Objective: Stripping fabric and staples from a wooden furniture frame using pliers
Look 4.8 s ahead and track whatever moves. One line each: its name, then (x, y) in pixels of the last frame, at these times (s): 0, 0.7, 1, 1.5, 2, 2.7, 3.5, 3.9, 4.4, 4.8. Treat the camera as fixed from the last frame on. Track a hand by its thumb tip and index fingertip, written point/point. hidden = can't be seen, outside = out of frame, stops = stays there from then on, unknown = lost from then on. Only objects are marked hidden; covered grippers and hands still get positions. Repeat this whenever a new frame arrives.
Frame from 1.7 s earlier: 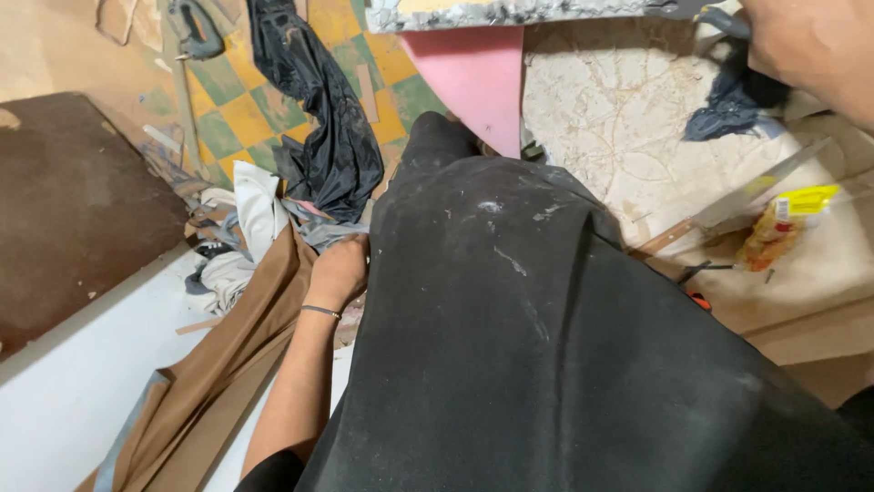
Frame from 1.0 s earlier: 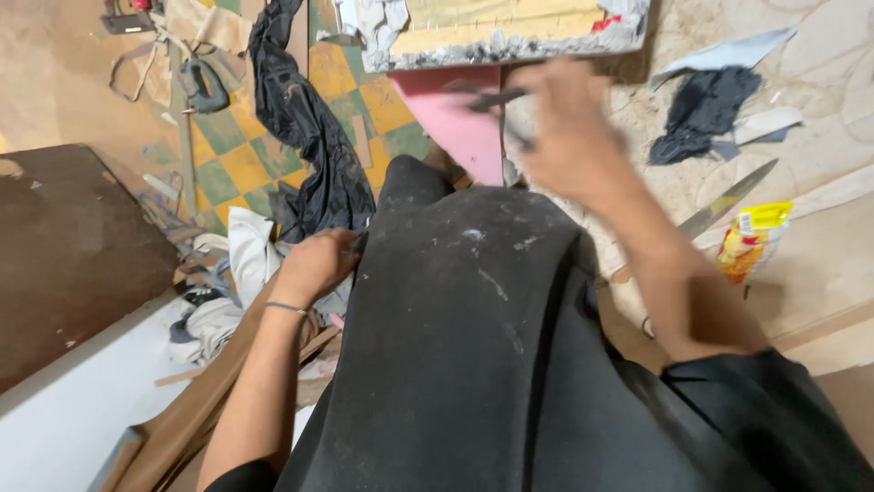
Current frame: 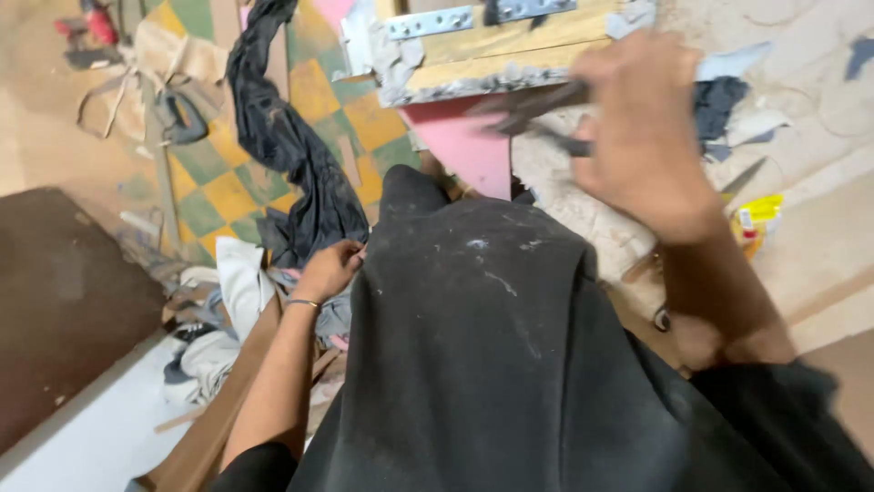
black-handled cutting pliers: (544, 112) (655, 88) (604, 124) (589, 149) (624, 170) (637, 178) (632, 101) (730, 93) (646, 172) (616, 120)
left hand: (357, 254)/(355, 247) (374, 276)/(368, 268) (375, 265)/(373, 251) (364, 215)/(372, 202) (571, 110)/(579, 88) (593, 67)/(587, 64) (492, 156)/(500, 139) (613, 95)/(611, 55) (658, 60)/(656, 53) (638, 19)/(633, 16)
right hand: (583, 136)/(596, 71) (674, 102)/(696, 89) (571, 150)/(588, 150) (559, 200)/(550, 145) (596, 205)/(606, 169) (618, 214)/(628, 193) (637, 138)/(657, 96) (693, 103)/(704, 78) (626, 192)/(637, 174) (601, 160)/(637, 126)

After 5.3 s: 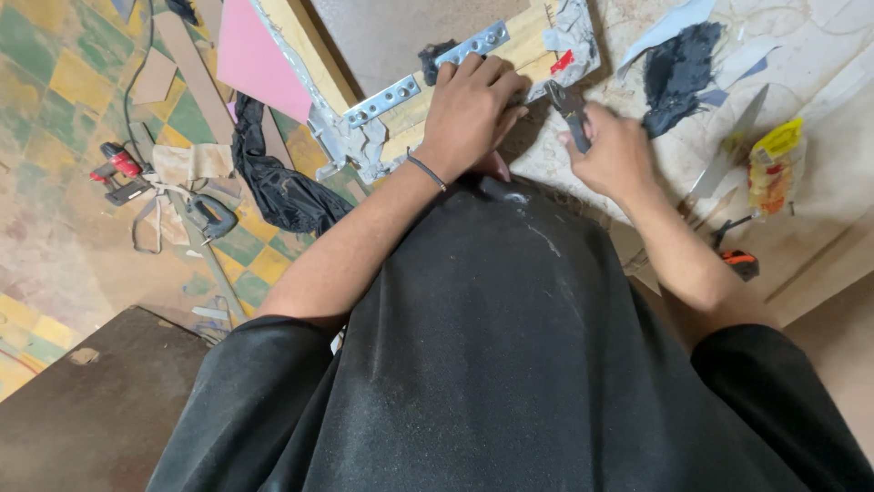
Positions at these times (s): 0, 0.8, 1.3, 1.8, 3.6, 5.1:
black-handled cutting pliers: (572, 116) (593, 108) (577, 115) (494, 201) (374, 192) (593, 138)
left hand: (520, 106)/(521, 84) (531, 104)/(527, 90) (518, 106)/(515, 91) (525, 110)/(525, 84) (498, 128)/(507, 107) (497, 185)/(485, 175)
right hand: (569, 134)/(586, 137) (602, 125)/(623, 88) (585, 132)/(591, 128) (540, 187)/(538, 160) (471, 194)/(445, 132) (555, 187)/(554, 170)

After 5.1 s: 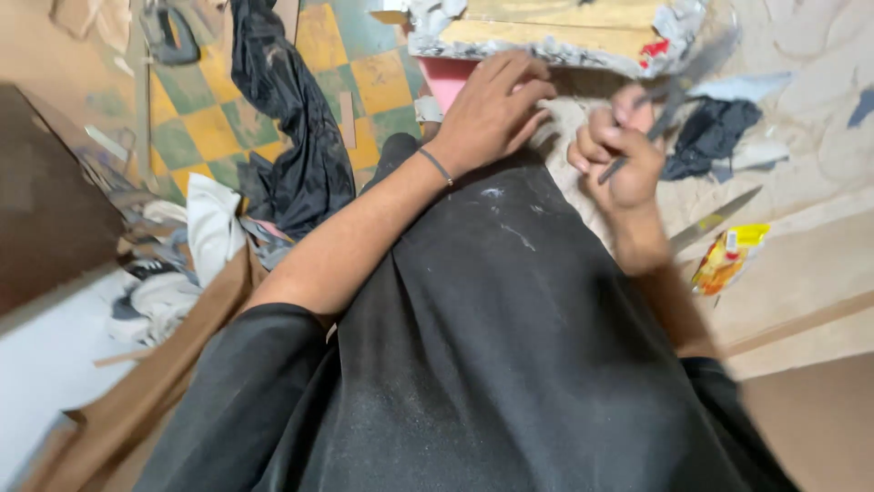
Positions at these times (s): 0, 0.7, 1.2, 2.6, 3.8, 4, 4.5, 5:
black-handled cutting pliers: (669, 107) (646, 84) (644, 75) (619, 83) (615, 77) (646, 101) (609, 89) (599, 100)
left hand: (550, 113)/(547, 95) (506, 145)/(510, 126) (509, 163)/(507, 145) (477, 178)/(474, 165) (471, 170)/(468, 160) stops
right hand: (603, 142)/(614, 123) (665, 108)/(706, 68) (660, 107)/(704, 66) (632, 112)/(666, 88) (614, 106)/(654, 94) (608, 107)/(622, 124) (609, 124)/(644, 83) (585, 133)/(604, 140)

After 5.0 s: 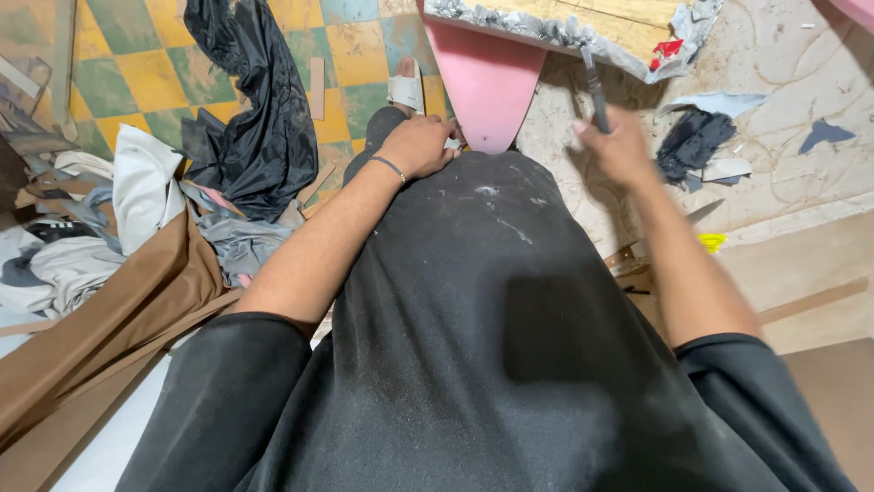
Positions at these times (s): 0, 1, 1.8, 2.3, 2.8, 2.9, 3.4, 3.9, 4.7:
black-handled cutting pliers: (597, 93) (606, 85) (630, 43) (615, 63) (606, 92) (706, 56) (598, 86) (617, 68) (605, 88)
left hand: (455, 151)/(450, 139) (470, 130)/(468, 121) (467, 125)/(467, 115) (487, 121)/(488, 107) (482, 129)/(483, 114) (480, 125)/(481, 112) (462, 122)/(462, 108) (459, 124)/(454, 118) (464, 122)/(457, 117)
right hand: (579, 124)/(597, 134) (601, 114)/(636, 78) (675, 54)/(682, 14) (641, 93)/(663, 82) (562, 99)/(578, 107) (633, 75)/(650, 75) (571, 111)/(624, 79) (629, 101)/(662, 58) (545, 107)/(561, 115)

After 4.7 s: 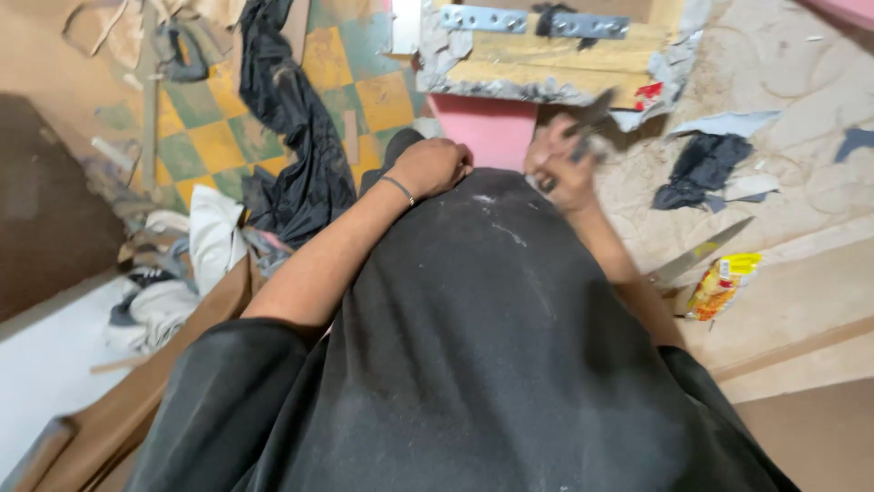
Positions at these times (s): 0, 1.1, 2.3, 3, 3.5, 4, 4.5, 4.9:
black-handled cutting pliers: (583, 130) (577, 130) (673, 114) (600, 106) (621, 139) (626, 113) (613, 111) (585, 198)
left hand: (466, 169)/(461, 164) (460, 170)/(453, 164) (458, 167)/(450, 164) (457, 177)/(449, 168) (455, 180)/(446, 173) (453, 182)/(447, 174) (455, 186)/(451, 180) (531, 129)/(534, 115)
right hand: (529, 154)/(546, 159) (571, 160)/(584, 162) (594, 140)/(624, 131) (610, 149)/(636, 105) (552, 194)/(558, 173) (633, 145)/(667, 111) (629, 146)/(650, 146) (564, 242)/(574, 241)

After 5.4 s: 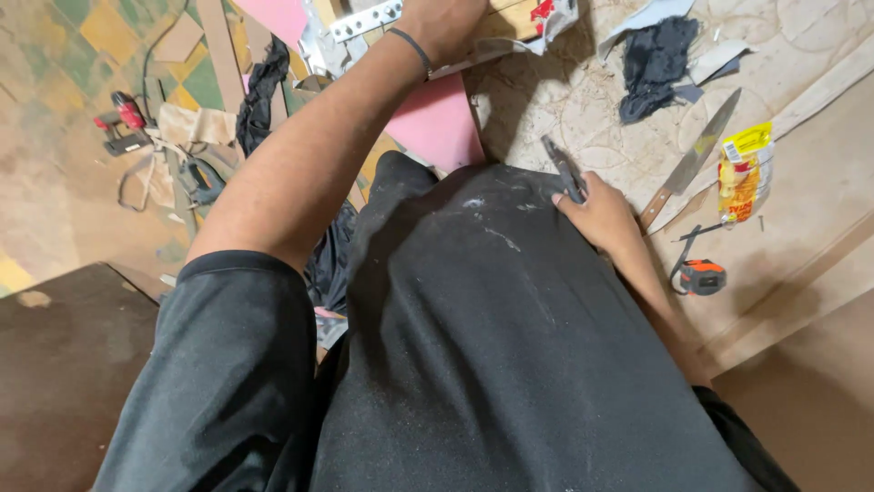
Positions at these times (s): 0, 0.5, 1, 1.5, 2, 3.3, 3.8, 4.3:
black-handled cutting pliers: (567, 171) (601, 161) (616, 155) (616, 155) (616, 155) (616, 155) (616, 155) (585, 177)
large knife with wooden handle: (691, 161) (691, 161) (679, 189) (539, 139) (509, 139) (659, 154) (679, 101) (679, 101)
right hand: (561, 200)/(575, 194) (603, 180)/(632, 166) (650, 218)/(644, 216) (543, 209)/(542, 194) (511, 203)/(506, 181) (614, 194)/(667, 155) (585, 197)/(621, 157) (588, 189)/(593, 173)

